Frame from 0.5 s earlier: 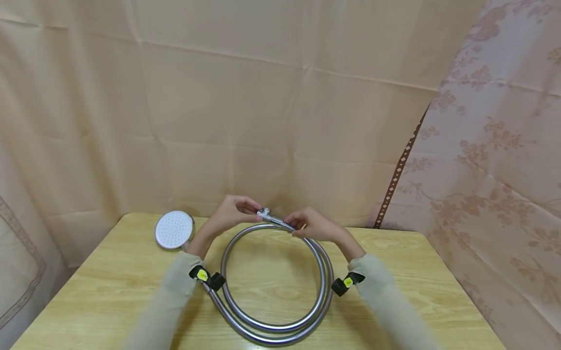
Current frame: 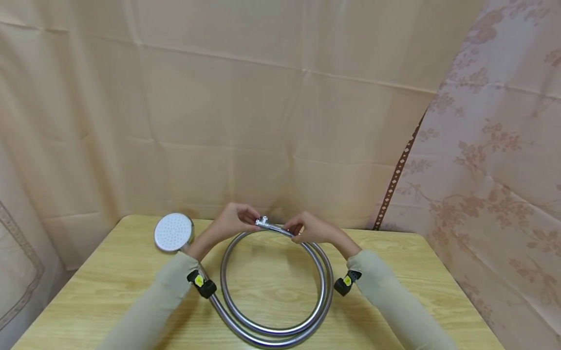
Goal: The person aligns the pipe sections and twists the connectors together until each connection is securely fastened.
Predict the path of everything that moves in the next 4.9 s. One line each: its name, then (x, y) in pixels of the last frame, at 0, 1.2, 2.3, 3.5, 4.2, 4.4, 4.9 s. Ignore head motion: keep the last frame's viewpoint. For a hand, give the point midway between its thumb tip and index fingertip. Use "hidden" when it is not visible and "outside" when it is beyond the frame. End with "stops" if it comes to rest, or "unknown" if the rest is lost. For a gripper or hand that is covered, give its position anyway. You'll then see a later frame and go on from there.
coiled metal shower hose with chrome valve fitting: (274, 227) (274, 238) (275, 243) (277, 243) (277, 242) stops
left hand: (261, 224) (259, 234) (260, 237) (264, 236) stops
right hand: (289, 236) (288, 243) (289, 248) stops

